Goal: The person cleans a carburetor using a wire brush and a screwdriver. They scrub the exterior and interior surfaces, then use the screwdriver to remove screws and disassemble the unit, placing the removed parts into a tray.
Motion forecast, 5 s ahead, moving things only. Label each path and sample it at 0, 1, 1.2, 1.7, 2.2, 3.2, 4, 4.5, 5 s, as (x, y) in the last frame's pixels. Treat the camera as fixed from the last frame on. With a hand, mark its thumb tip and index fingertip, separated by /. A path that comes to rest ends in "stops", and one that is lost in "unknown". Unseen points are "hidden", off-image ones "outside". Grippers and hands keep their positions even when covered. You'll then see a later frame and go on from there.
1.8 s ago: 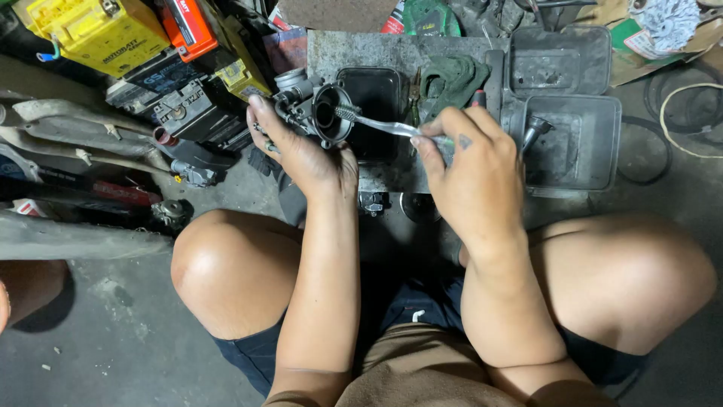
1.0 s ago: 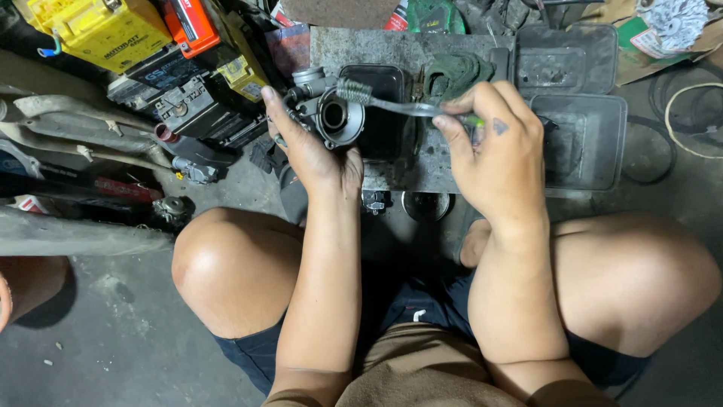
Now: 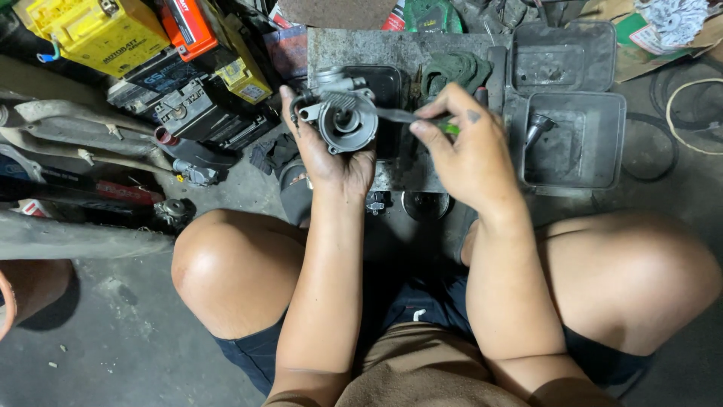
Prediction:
silver metal carburetor: (338, 113) (327, 114) (323, 112) (314, 115) (302, 120) (299, 114) stops
toothbrush with clear and green handle: (395, 115) (392, 150) (404, 129) (396, 141) (387, 147) (405, 128) (391, 138) (395, 142) (401, 142)
left hand: (284, 88)/(328, 77) (275, 97)/(308, 87) (267, 103)/(299, 85) (260, 118)/(298, 81) (249, 131)/(279, 88) (248, 117)/(265, 80) (245, 118)/(271, 79) (245, 116)/(275, 84) (247, 116)/(270, 80)
right hand: (416, 124)/(425, 118) (423, 154)/(424, 147) (434, 136)/(440, 132) (423, 150)/(433, 149) (417, 158)/(422, 159) (427, 136)/(441, 138) (411, 148)/(418, 148) (415, 152)/(417, 157) (421, 152)/(427, 154)

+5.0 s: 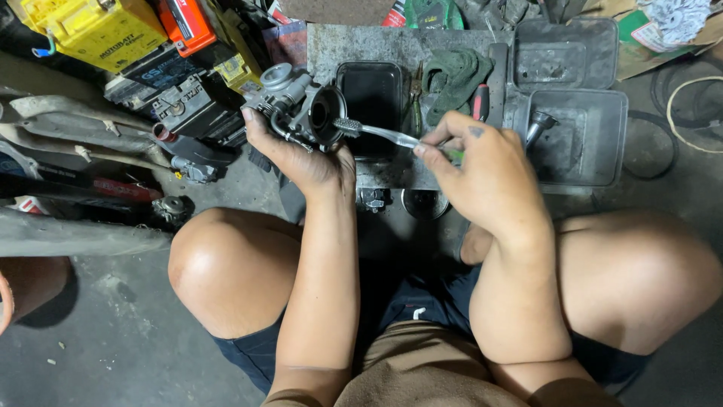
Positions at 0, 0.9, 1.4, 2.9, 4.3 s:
silver metal carburetor: (300, 109) (329, 109) (344, 110) (391, 138) (384, 136)
toothbrush with clear and green handle: (401, 139) (416, 110) (448, 89) (455, 110) (439, 117)
left hand: (245, 112)/(269, 76) (273, 104)/(324, 58) (298, 101)/(358, 71) (361, 132)/(400, 84) (356, 123)/(382, 87)
right hand: (421, 150)/(428, 151) (439, 115)/(429, 131) (474, 102)/(462, 120) (477, 115)/(469, 139) (461, 126)/(453, 142)

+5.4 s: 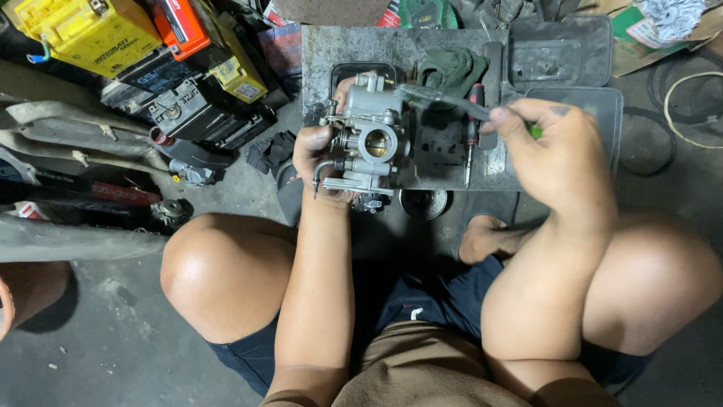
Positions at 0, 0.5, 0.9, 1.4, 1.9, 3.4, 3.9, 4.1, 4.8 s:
silver metal carburetor: (367, 133) (379, 144) (390, 146) (389, 148) (389, 147) (380, 133) (379, 132) (384, 130) (380, 121)
toothbrush with clear and green handle: (469, 107) (448, 111) (443, 101) (439, 104) (448, 99) (454, 127) (460, 128) (450, 117) (448, 118)
left hand: (341, 134)/(382, 83) (346, 136)/(386, 87) (365, 141)/(387, 108) (363, 142)/(389, 106) (360, 141)/(388, 100) (391, 139)/(379, 81) (404, 142)/(385, 81) (409, 140)/(383, 78) (409, 125)/(366, 69)
right hand: (497, 111)/(488, 128) (469, 111)/(465, 119) (466, 103)/(467, 108) (466, 106)/(463, 110) (473, 101)/(469, 115) (478, 121)/(480, 125) (485, 122)/(488, 125) (475, 113)/(479, 116) (471, 118)/(467, 133)

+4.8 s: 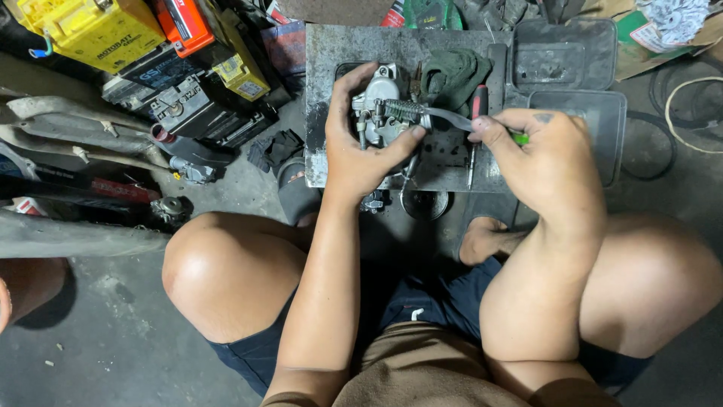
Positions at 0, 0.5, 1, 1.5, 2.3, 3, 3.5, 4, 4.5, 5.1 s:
silver metal carburetor: (387, 121) (412, 132) (421, 140) (418, 148) (388, 120) (391, 116) (385, 100) (409, 108) (387, 96) (343, 85)
toothbrush with clear and green handle: (455, 120) (446, 115) (458, 117) (463, 129) (442, 77) (410, 80) (395, 107) (439, 96) (484, 65) (404, 125)
left hand: (416, 126)/(374, 68) (443, 150)/(390, 65) (449, 164)/(381, 55) (449, 177)/(382, 53) (415, 121)/(364, 59) (346, 81)/(379, 77) (334, 83)/(362, 66) (366, 86)/(391, 88) (342, 94)/(383, 81) (292, 91)/(323, 78)
right hand: (478, 120)/(474, 134) (466, 116)/(476, 116) (479, 117)/(484, 119) (484, 125)/(489, 126) (432, 144)/(444, 115) (399, 147)/(430, 91) (383, 145)/(440, 63) (429, 129)/(458, 56) (473, 85)/(495, 42) (413, 142)/(416, 127)

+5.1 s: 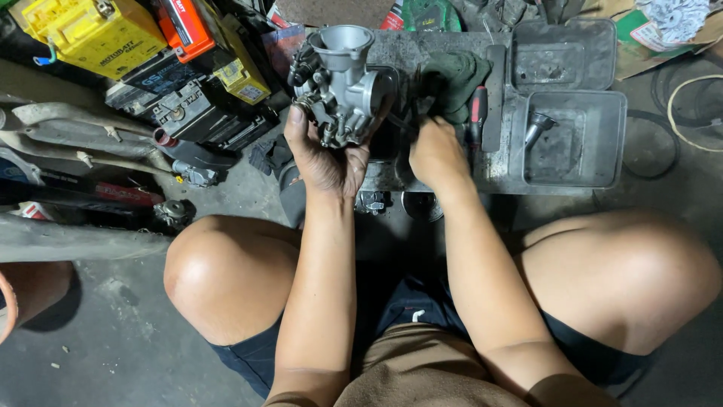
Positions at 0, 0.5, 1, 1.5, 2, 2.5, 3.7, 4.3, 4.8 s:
silver metal carburetor: (341, 88) (314, 88) (323, 85) (321, 85) (318, 81) (317, 83) stops
toothbrush with clear and green handle: (404, 127) (411, 104) (389, 105) (399, 110) (399, 106) (408, 116) (408, 134) (421, 126) (409, 140)
left hand: (290, 95)/(322, 82) (268, 101)/(303, 71) (289, 100)/(312, 83) (294, 101)/(301, 82) (304, 106)/(292, 73) (303, 108)/(293, 78) (291, 121)/(307, 85) (284, 121)/(303, 78) (286, 120)/(305, 75)
right hand: (413, 144)/(416, 128) (423, 110)/(429, 114) (409, 111)/(414, 111) (421, 118)/(425, 118) (420, 112)/(427, 109) (426, 122)/(434, 117) (425, 143)/(426, 143) (441, 130)/(447, 121) (428, 148)/(429, 143)

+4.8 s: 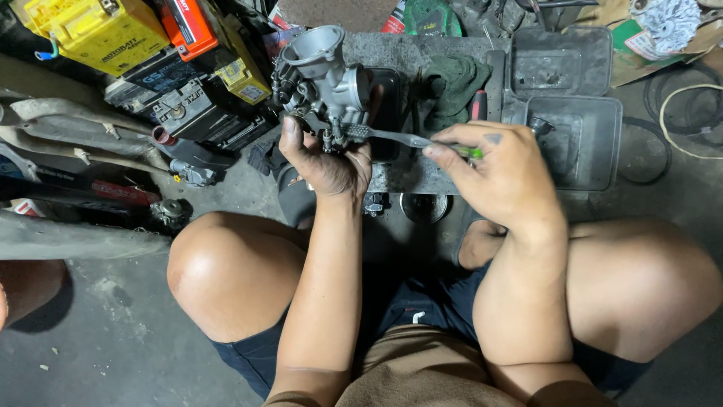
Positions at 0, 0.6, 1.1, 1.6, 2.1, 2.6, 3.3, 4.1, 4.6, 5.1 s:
silver metal carburetor: (322, 88) (320, 87) (308, 92) (313, 98) (315, 97) (317, 95) (310, 111) (294, 109) (305, 105) (318, 89)
toothbrush with clear and green handle: (412, 140) (411, 137) (425, 128) (428, 130) (427, 122) (434, 108) (442, 113) (391, 135) (422, 135) (419, 119)
left hand: (290, 118)/(310, 75) (287, 110)/(308, 71) (263, 114)/(322, 65) (266, 120)/(313, 63) (271, 127)/(300, 69) (270, 120)/(305, 75) (255, 120)/(309, 60) (260, 120)/(320, 82) (268, 119)/(322, 69) (266, 96)/(311, 73)
right hand: (431, 149)/(431, 144) (429, 139)/(434, 130) (443, 132)/(446, 130) (445, 140)/(448, 134) (444, 129)/(448, 124) (453, 115)/(459, 111) (463, 123)/(475, 118) (412, 144)/(415, 140) (443, 141)/(440, 136) (434, 135)/(426, 125)

